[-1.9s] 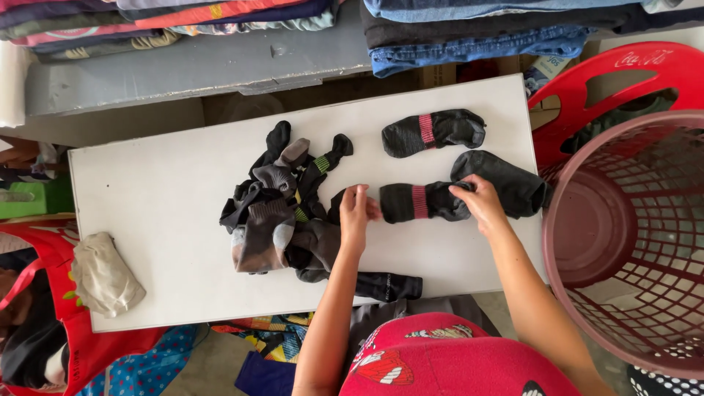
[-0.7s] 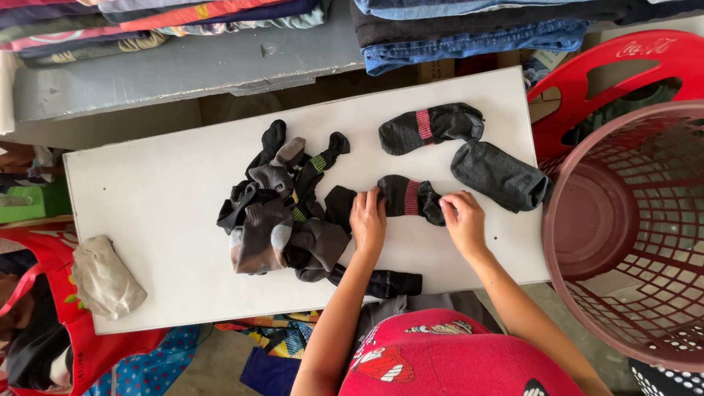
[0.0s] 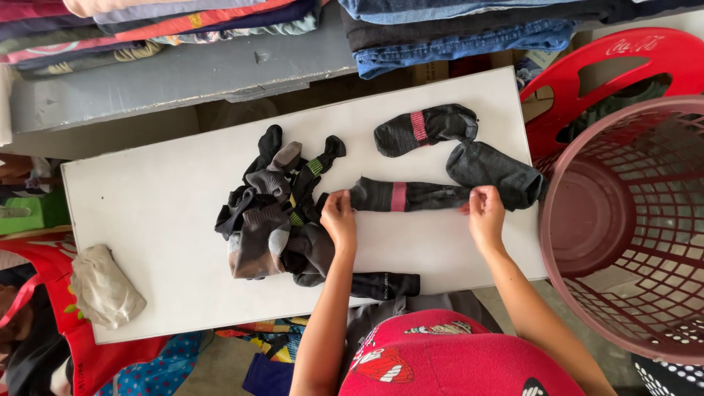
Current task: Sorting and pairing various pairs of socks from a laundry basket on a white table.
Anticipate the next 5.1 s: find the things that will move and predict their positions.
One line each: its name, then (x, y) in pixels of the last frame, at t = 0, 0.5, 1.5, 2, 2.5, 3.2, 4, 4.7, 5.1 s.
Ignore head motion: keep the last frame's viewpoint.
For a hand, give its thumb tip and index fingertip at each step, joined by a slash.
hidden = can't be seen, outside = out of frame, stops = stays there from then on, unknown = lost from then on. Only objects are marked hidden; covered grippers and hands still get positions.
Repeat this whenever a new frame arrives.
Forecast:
black sock with pink band: (407, 196) (414, 178) (422, 127) stops
black sock with green band: (315, 167) (315, 167) (315, 167) (321, 150) (364, 197) (386, 201) (378, 212) (408, 193) (398, 200)
black sock with green band: (296, 218) (296, 218) (296, 218) (296, 218) (296, 218) (296, 218) (296, 218) (296, 218) (308, 209)
left hand: (346, 192)/(347, 193) (358, 172)/(351, 178) (375, 133)/(377, 128) (323, 161)/(317, 152) (364, 177)/(364, 179) (374, 188)/(374, 180) (382, 191)/(386, 190) (371, 205)/(378, 198) (314, 208)/(298, 197)
right hand: (471, 192)/(472, 193) (463, 182)/(466, 176) (486, 103)/(484, 94) (411, 149)/(419, 124) (366, 190)/(363, 172) (415, 173)/(405, 153) (430, 181)/(414, 173) (452, 200)/(458, 199) (405, 196)/(408, 196)

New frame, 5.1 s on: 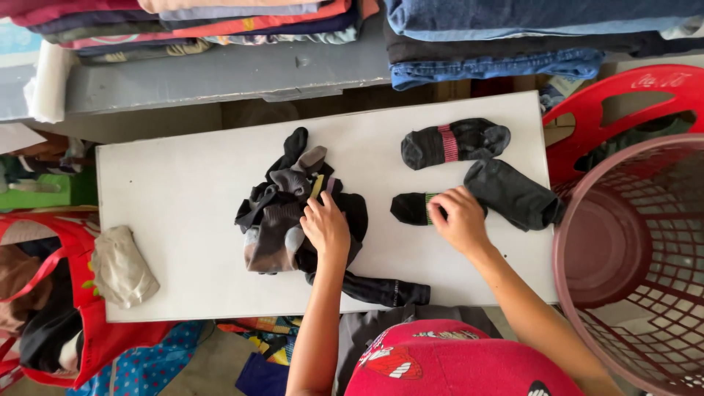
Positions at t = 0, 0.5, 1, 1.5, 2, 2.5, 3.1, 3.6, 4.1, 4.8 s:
black sock with green band: (425, 209) (487, 213) stops
black sock with green band: (328, 210) (349, 200) (377, 188) (405, 200) (421, 201) (407, 194) (430, 197) (424, 194) (426, 176) (435, 192)
multicolor striped sock: (319, 186) (321, 195) (353, 161) (380, 148) stops
left hand: (337, 209)/(322, 197) (327, 221)/(322, 206) (374, 180)/(365, 187) (395, 169)/(395, 169) (396, 204)/(394, 182) (387, 189)/(384, 190) (420, 196)/(427, 195) (407, 178)/(416, 170) (378, 154)/(390, 156) (380, 165)/(389, 167)
right hand: (429, 206)/(433, 205) (356, 222)/(358, 219) (388, 198)/(380, 185) (419, 199)/(411, 177) (428, 192)/(427, 184) (415, 187)/(412, 182) (435, 185)/(431, 174) (477, 179)/(420, 181) (465, 179)/(467, 172) (489, 206)/(481, 198)

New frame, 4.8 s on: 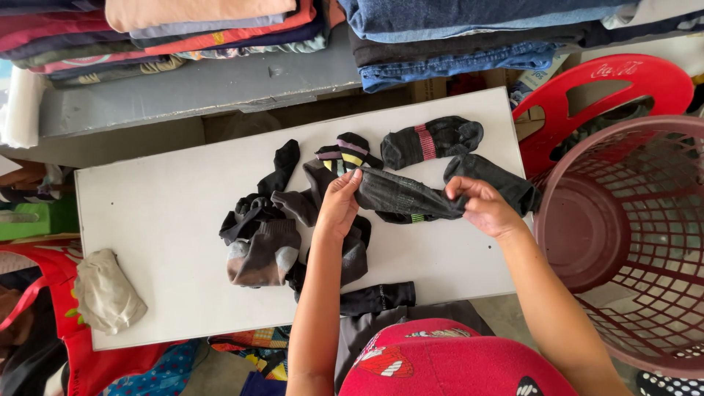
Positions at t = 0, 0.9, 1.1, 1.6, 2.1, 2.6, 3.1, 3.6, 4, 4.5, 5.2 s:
black sock with pink band: (431, 141) (431, 141) (431, 141) (431, 141) (431, 141) (431, 141) (431, 141) (431, 141) (431, 141) (431, 141) (468, 140)
black sock with green band: (417, 216) (417, 216) (417, 216) (417, 216) (445, 248) (455, 246) (461, 244) stops
black sock with green band: (407, 195) (406, 196) (413, 194) (402, 208) (459, 229) (486, 236) stops
multicolor striped sock: (353, 152) (353, 152) (353, 152) (353, 152) (336, 171) (394, 233) (381, 209) (412, 225) (400, 198) (418, 193) (426, 185)
left hand: (357, 172)/(366, 174) (349, 180)/(357, 183) (358, 205)/(372, 204) (347, 201)/(341, 187) (351, 178)/(346, 174) (394, 222)/(397, 216) (361, 217)/(354, 212) (412, 235)/(414, 218) (391, 199)/(395, 202) (393, 209)/(392, 186) (433, 123)/(420, 125)
right hand: (465, 204)/(457, 197) (471, 201)/(463, 201) (453, 212)/(457, 201) (415, 226)/(418, 198) (442, 248)/(459, 224) (411, 199)/(409, 185) (428, 197)/(428, 184) (440, 198)/(431, 185) (392, 226)/(399, 208) (425, 194)/(429, 181) (503, 138)/(508, 136)

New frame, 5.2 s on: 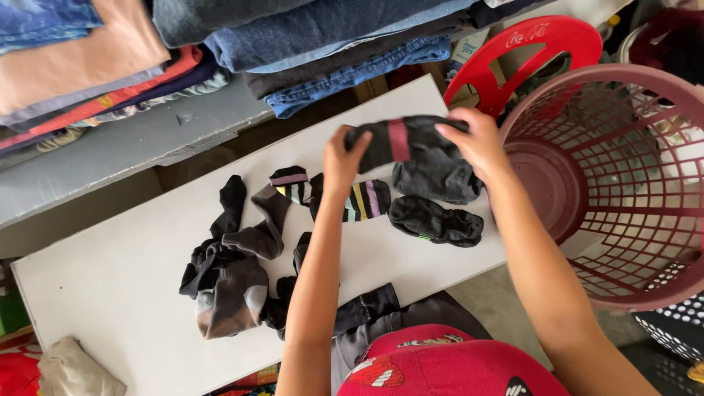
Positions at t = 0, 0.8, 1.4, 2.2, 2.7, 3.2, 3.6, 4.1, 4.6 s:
black sock with pink band: (405, 140) (447, 167) (453, 215) (406, 131) (388, 129) stops
plain charcoal socks: (437, 179) (464, 197) hidden hidden hidden hidden hidden hidden hidden
black sock with green band: (437, 220) (437, 220) (467, 246) hidden hidden hidden hidden hidden hidden
multicolor striped sock: (363, 200) (363, 200) (363, 200) (365, 198) (347, 214) (362, 213) (374, 212) (388, 217) (380, 212)
left hand: (365, 132)/(356, 136) (425, 149)/(417, 148) (421, 200)/(417, 192) (369, 199)/(360, 180) (321, 227)/(309, 229) (357, 215)/(357, 213) (364, 202)/(371, 200) (390, 212)/(396, 214) (380, 214)/(388, 209)
right hand: (437, 130)/(442, 125) (472, 177)/(466, 168) (488, 217)/(487, 206) (429, 137)/(441, 120) (346, 234)/(347, 221) (366, 217)/(365, 211) (394, 204)/(398, 200) (401, 198)/(393, 189) (402, 205)/(384, 192)

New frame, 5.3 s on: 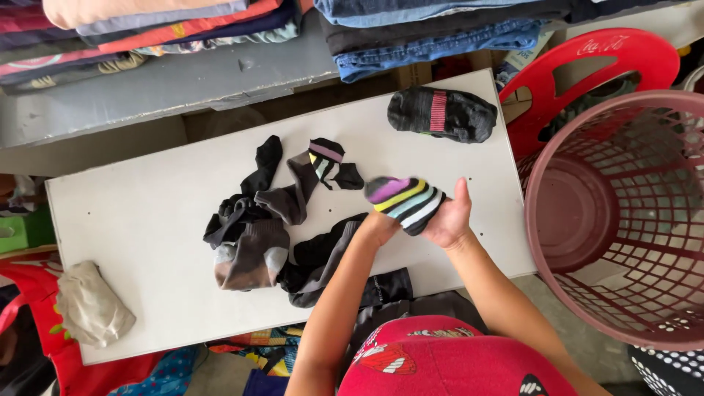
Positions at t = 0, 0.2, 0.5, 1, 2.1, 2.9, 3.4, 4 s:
multicolor striped sock: (405, 202) (407, 191) (431, 186) (473, 182) (432, 187) stops
multicolor striped sock: (331, 164) (331, 164) (331, 164) (331, 164) (344, 166) (366, 171) (376, 181) (397, 187)
left hand: (409, 191)/(419, 187) (363, 161)/(389, 163) (389, 175)/(392, 168) (408, 178)/(407, 174) (335, 157)/(334, 154) (370, 171)/(363, 176) (357, 180)/(360, 173) (381, 179)/(389, 173)
right hand: (466, 175)/(404, 175) (455, 171)/(405, 181) (457, 193)/(449, 187) (489, 189)/(481, 180) (388, 191)/(391, 175) (374, 186)/(379, 179) (387, 175)/(393, 173) (402, 177)/(403, 169)

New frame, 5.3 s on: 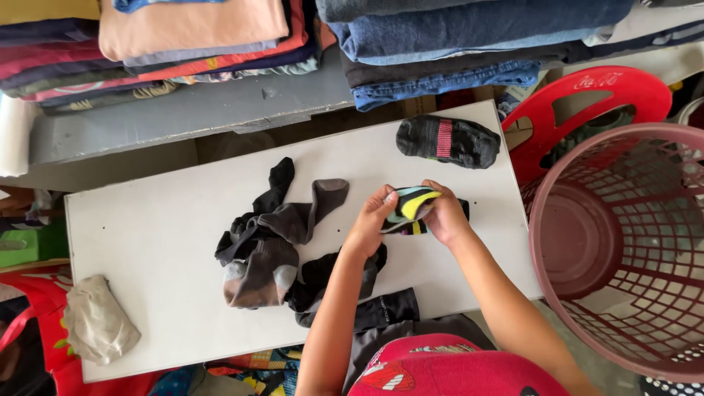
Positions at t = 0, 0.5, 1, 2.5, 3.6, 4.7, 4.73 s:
multicolor striped sock: (410, 205) (402, 210) (409, 204) (453, 210) (434, 228) stops
gray sock: (372, 271) (372, 271) (372, 271) (361, 267) (392, 198) (343, 200) (341, 202)
gray sock: (306, 215) (306, 215) (306, 215) (306, 215) (306, 215) (234, 233) (232, 230)
long black sock: (381, 309) (381, 309) (381, 309) (381, 309) (377, 282) (350, 286) (350, 286)
left hand: (391, 190)/(394, 199) (405, 187)/(413, 189) (385, 177)/(385, 175) (370, 241)/(363, 231) (329, 233)/(333, 221) (246, 240)/(240, 236) (242, 239)/(237, 235)
right hand: (424, 198)/(422, 190) (434, 197)/(400, 192) (433, 192)/(413, 191) (425, 216)/(436, 194) (415, 174)/(415, 172) (358, 203)/(357, 193) (357, 202)/(357, 193)

